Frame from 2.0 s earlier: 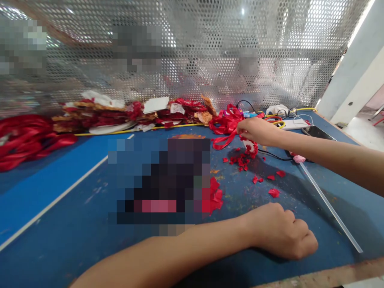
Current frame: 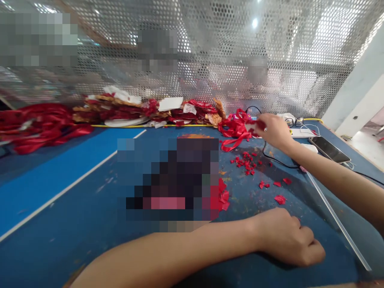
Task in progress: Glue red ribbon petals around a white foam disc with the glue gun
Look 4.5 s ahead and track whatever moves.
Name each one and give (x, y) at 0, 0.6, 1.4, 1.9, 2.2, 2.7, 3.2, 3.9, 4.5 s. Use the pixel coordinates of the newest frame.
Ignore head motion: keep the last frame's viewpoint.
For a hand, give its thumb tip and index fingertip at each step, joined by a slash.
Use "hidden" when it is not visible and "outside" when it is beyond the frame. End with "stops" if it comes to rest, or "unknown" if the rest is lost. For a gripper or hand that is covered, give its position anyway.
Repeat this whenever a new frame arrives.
white foam disc with red ribbon petals: (254, 128) (270, 133) (266, 154) (271, 149) (273, 147) (264, 157) (274, 135) (270, 149) (271, 162)
left hand: (306, 243)/(309, 246) (288, 180)/(294, 183) (272, 159)/(273, 157) (269, 157)/(270, 158) (267, 163)/(266, 158) (266, 157)/(262, 153) (264, 162)/(259, 158) (265, 159)/(260, 152) (270, 160)/(264, 153)
right hand: (257, 136)/(254, 136) (272, 133)/(273, 135) (267, 151)/(272, 154) (269, 145)/(276, 148) (273, 144)/(276, 146) (266, 155)/(263, 157) (274, 133)/(269, 132) (270, 141)/(264, 141) (268, 149)/(261, 141)

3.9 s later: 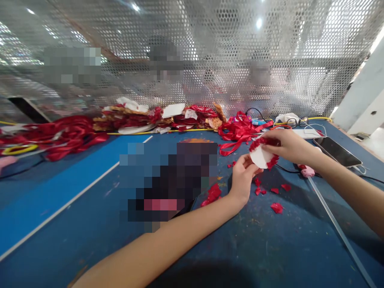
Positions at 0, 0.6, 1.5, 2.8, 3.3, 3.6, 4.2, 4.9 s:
white foam disc with red ribbon petals: (263, 154) (266, 168) (251, 176) (255, 188) (254, 187) stops
pink hot glue gun: (307, 170) (307, 170) (323, 158) (300, 195) (299, 195) (299, 192) (297, 193) (296, 195)
left hand: (260, 164)/(256, 156) (266, 166)/(260, 158) (250, 175)/(249, 172) (257, 186)/(258, 184) (256, 185)/(254, 183) (256, 184)/(256, 181) (255, 183)/(255, 179) (254, 181)/(255, 179)
right hand: (265, 145)/(260, 145) (261, 155)/(256, 146) (318, 161)/(315, 154) (291, 182)/(289, 192) (290, 182)/(288, 191) (289, 187)/(288, 190) (292, 183)/(289, 190) (293, 183)/(292, 192)

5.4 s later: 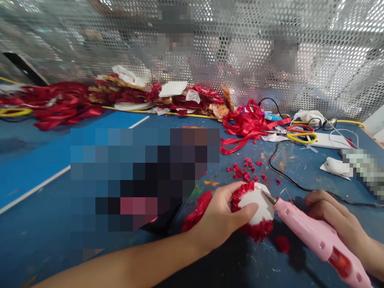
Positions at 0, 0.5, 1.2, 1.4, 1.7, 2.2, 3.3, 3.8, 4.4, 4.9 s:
white foam disc with red ribbon petals: (254, 209) (254, 208) (252, 204) (252, 204) (252, 204) (248, 201) (267, 229) (286, 225) (294, 202) (292, 201)
pink hot glue gun: (316, 238) (316, 235) (315, 232) (316, 232) (316, 231) (319, 226) (326, 195) stops
small folded red ribbon petal: hidden hidden hidden hidden hidden hidden (258, 161) (294, 167) (309, 178) (314, 181)
left hand: (260, 206)/(260, 197) (258, 204)/(259, 193) (256, 200)/(254, 190) (256, 201)/(255, 190) (257, 200)/(254, 191) (252, 198)/(249, 188) (269, 228)/(269, 217) (289, 221)/(287, 209) (303, 201)/(296, 187) (299, 198)/(294, 186)
right hand: (314, 214)/(310, 226) (314, 214)/(314, 227) (314, 214)/(315, 227) (313, 215)/(309, 223) (316, 214)/(316, 227) (322, 209)/(308, 207) (263, 163)/(262, 166) (297, 163)/(291, 163) (313, 175)/(311, 173) (318, 181)/(322, 177)

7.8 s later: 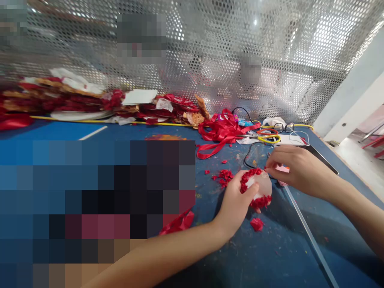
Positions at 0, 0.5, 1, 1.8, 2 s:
white foam disc with red ribbon petals: (257, 187) (257, 189) (279, 224) (265, 201) (262, 195)
small folded red ribbon petal: hidden hidden hidden (239, 145) (268, 154)
left hand: (261, 183)/(258, 178) (263, 184)/(260, 180) (279, 220)/(281, 211) (266, 195)/(266, 185) (262, 190)/(260, 180)
right hand: (267, 167)/(270, 172) (266, 171)/(267, 176) (252, 156)/(252, 159) (240, 146)/(241, 149) (269, 153)/(268, 158)

